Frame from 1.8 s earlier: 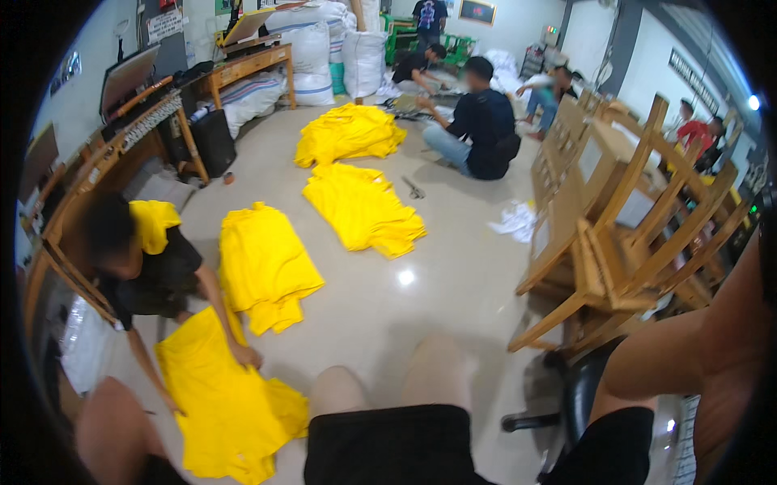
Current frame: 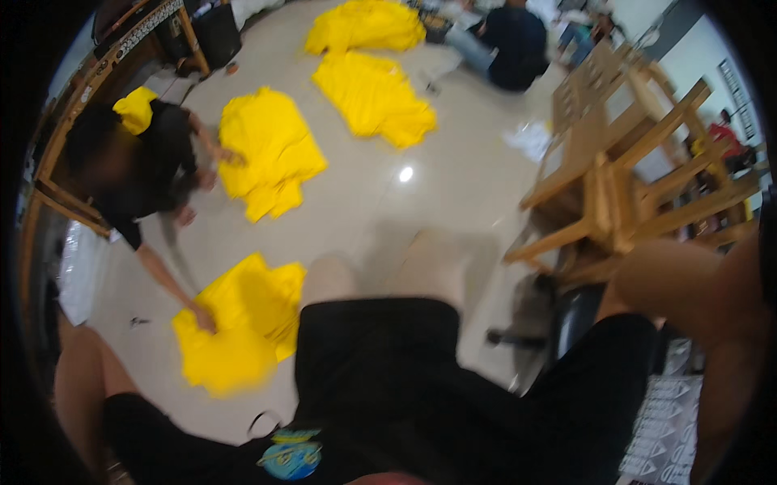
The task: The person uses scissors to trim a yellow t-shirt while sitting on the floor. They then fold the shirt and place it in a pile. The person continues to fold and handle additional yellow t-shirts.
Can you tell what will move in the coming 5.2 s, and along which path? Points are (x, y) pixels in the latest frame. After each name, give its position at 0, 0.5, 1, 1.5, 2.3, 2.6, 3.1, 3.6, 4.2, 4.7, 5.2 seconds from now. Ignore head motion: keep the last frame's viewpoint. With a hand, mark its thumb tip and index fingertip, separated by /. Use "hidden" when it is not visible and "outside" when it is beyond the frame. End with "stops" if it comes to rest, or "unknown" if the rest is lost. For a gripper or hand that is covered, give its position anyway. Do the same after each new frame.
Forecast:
stack of yellow polo shirts: (239, 325) (239, 325) (239, 325) (239, 325) (235, 334) (220, 339) (204, 336) (344, 293) (429, 257) (395, 316) (403, 296)
left hand: (393, 381)/(405, 334) (422, 201)/(417, 188) (409, 203)/(402, 192) (175, 245)/(188, 221) (270, 272)/(253, 277) (233, 294)/(224, 296) (155, 347)/(144, 323) (225, 322)/(217, 258) (294, 285)/(294, 281) (344, 330)/(349, 326) (412, 317)/(411, 308)

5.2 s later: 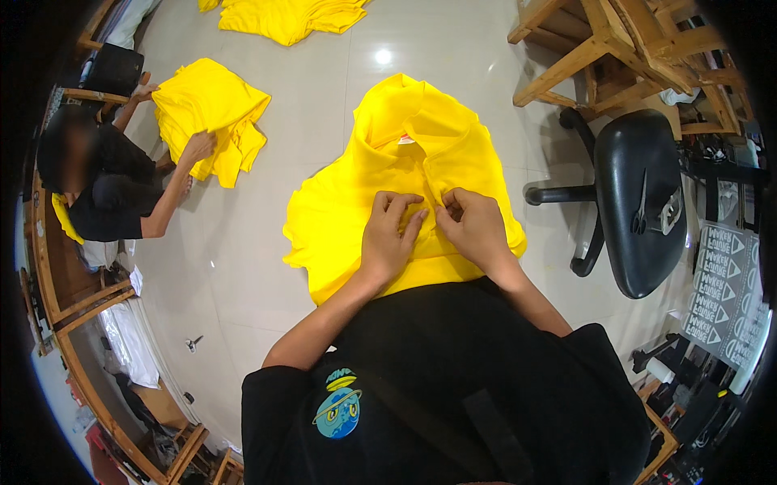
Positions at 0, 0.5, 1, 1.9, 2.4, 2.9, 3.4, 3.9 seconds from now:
left hand: (422, 213)/(417, 202) (422, 200)/(420, 198) (420, 201)/(421, 200) (417, 199)/(421, 207) (420, 196)/(417, 199) (414, 194)/(404, 196) (414, 196)/(398, 201) (418, 201)/(404, 195)
right hand: (438, 210)/(447, 206) (437, 207)/(441, 204) (434, 214)/(433, 209) (424, 212)/(430, 209) (425, 213)/(429, 210) (422, 214)/(433, 211) (425, 210)/(428, 204) (432, 200)/(435, 196)

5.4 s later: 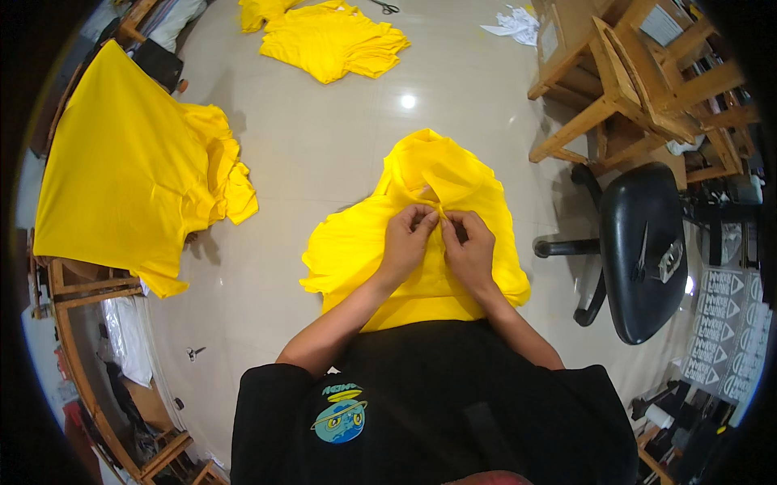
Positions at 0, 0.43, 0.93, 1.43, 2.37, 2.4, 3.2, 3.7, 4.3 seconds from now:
stack of yellow polo shirts: (427, 242) (427, 252) (392, 239) (388, 236) (397, 237) (397, 237) (401, 238) (389, 243) (415, 245)
left hand: (435, 215)/(437, 217) (435, 217)/(438, 218) (439, 208)/(445, 214) (446, 205)/(445, 213) (450, 205)/(450, 206) (450, 206)/(451, 206) (444, 203)/(444, 199) (435, 211)/(418, 195) (421, 172)/(402, 161)
right hand: (445, 223)/(446, 218) (444, 224)/(446, 218) (444, 227)/(442, 218) (449, 218)/(447, 217) (453, 219)/(459, 222) (453, 219)/(459, 221) (454, 211)/(454, 216) (460, 200)/(459, 190) (409, 179)/(416, 155)

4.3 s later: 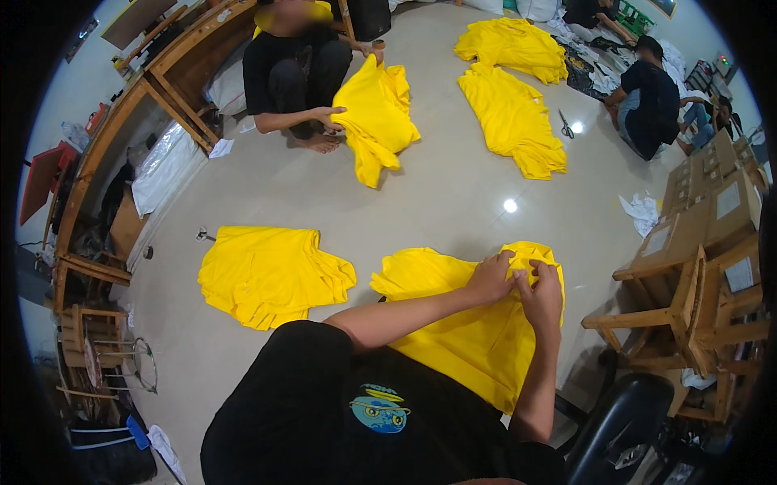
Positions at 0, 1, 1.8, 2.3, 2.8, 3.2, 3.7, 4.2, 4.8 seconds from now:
stack of yellow polo shirts: (476, 321) (488, 337) (482, 333) stops
left hand: (518, 274)/(509, 256) (513, 290)/(507, 285) (501, 277)/(498, 282) (529, 305)/(539, 296) (532, 289)/(543, 280) (550, 299)/(560, 292) (558, 294)/(561, 289) (554, 295)/(557, 289) (555, 290)/(553, 283)
right hand: (517, 274)/(531, 262) (535, 324)/(561, 311) (558, 296)/(550, 292) (552, 298)/(553, 298) (558, 321)/(553, 313) (554, 322)/(548, 314) (539, 335)/(539, 325) (550, 324)/(546, 322) (549, 318)/(547, 314)

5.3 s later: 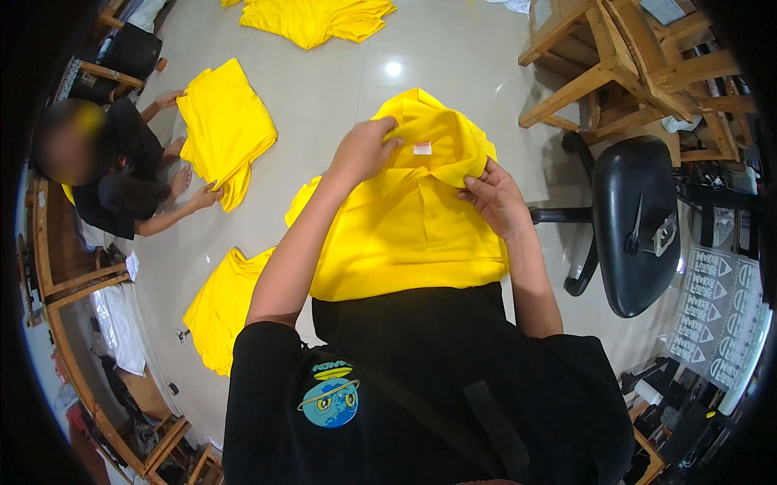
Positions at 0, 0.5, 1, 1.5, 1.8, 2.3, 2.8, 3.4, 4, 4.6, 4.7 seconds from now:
left hand: (405, 135)/(393, 123) (359, 139)/(368, 142) (373, 134)/(384, 144) (388, 120)/(390, 118) (378, 105)/(374, 99) (429, 161)/(421, 147) (454, 156)/(444, 150) (455, 153)/(439, 151) (402, 137)/(386, 109) (349, 164)/(341, 165) (339, 160)/(332, 168)
right hand: (466, 175)/(461, 154) (487, 158)/(496, 141) (403, 175)/(391, 154) (414, 178)/(399, 162) (403, 184)/(394, 172) (467, 151)/(468, 130) (470, 139)/(472, 126) (456, 127)/(457, 126) (444, 117)/(455, 103) (465, 145)/(473, 140) (470, 143)/(479, 140)

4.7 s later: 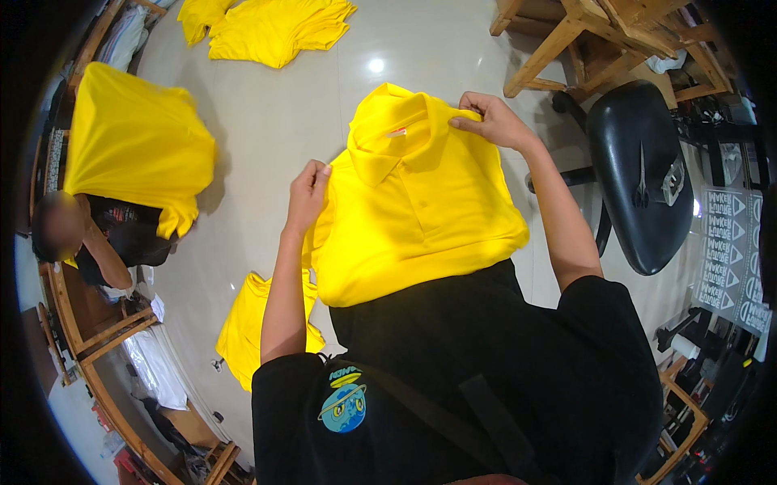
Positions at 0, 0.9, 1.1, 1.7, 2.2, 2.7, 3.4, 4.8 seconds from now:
stack of yellow polo shirts: (413, 209) (411, 205) (403, 206) (389, 210) (383, 206) (381, 202) (381, 204) (399, 201)
left hand: (327, 170)/(322, 179) (335, 269)/(334, 264) (379, 213)/(379, 202) (401, 207)/(399, 203) (406, 192)/(400, 190) (411, 183)/(406, 185) (409, 184)/(411, 186) (398, 184)/(397, 183)
right hand: (451, 125)/(460, 120) (518, 224)/(513, 216) (446, 201)/(445, 189) (398, 207)/(421, 193) (407, 208)/(422, 189) (422, 185)/(428, 187) (418, 188)/(424, 185) (406, 197)/(413, 192)

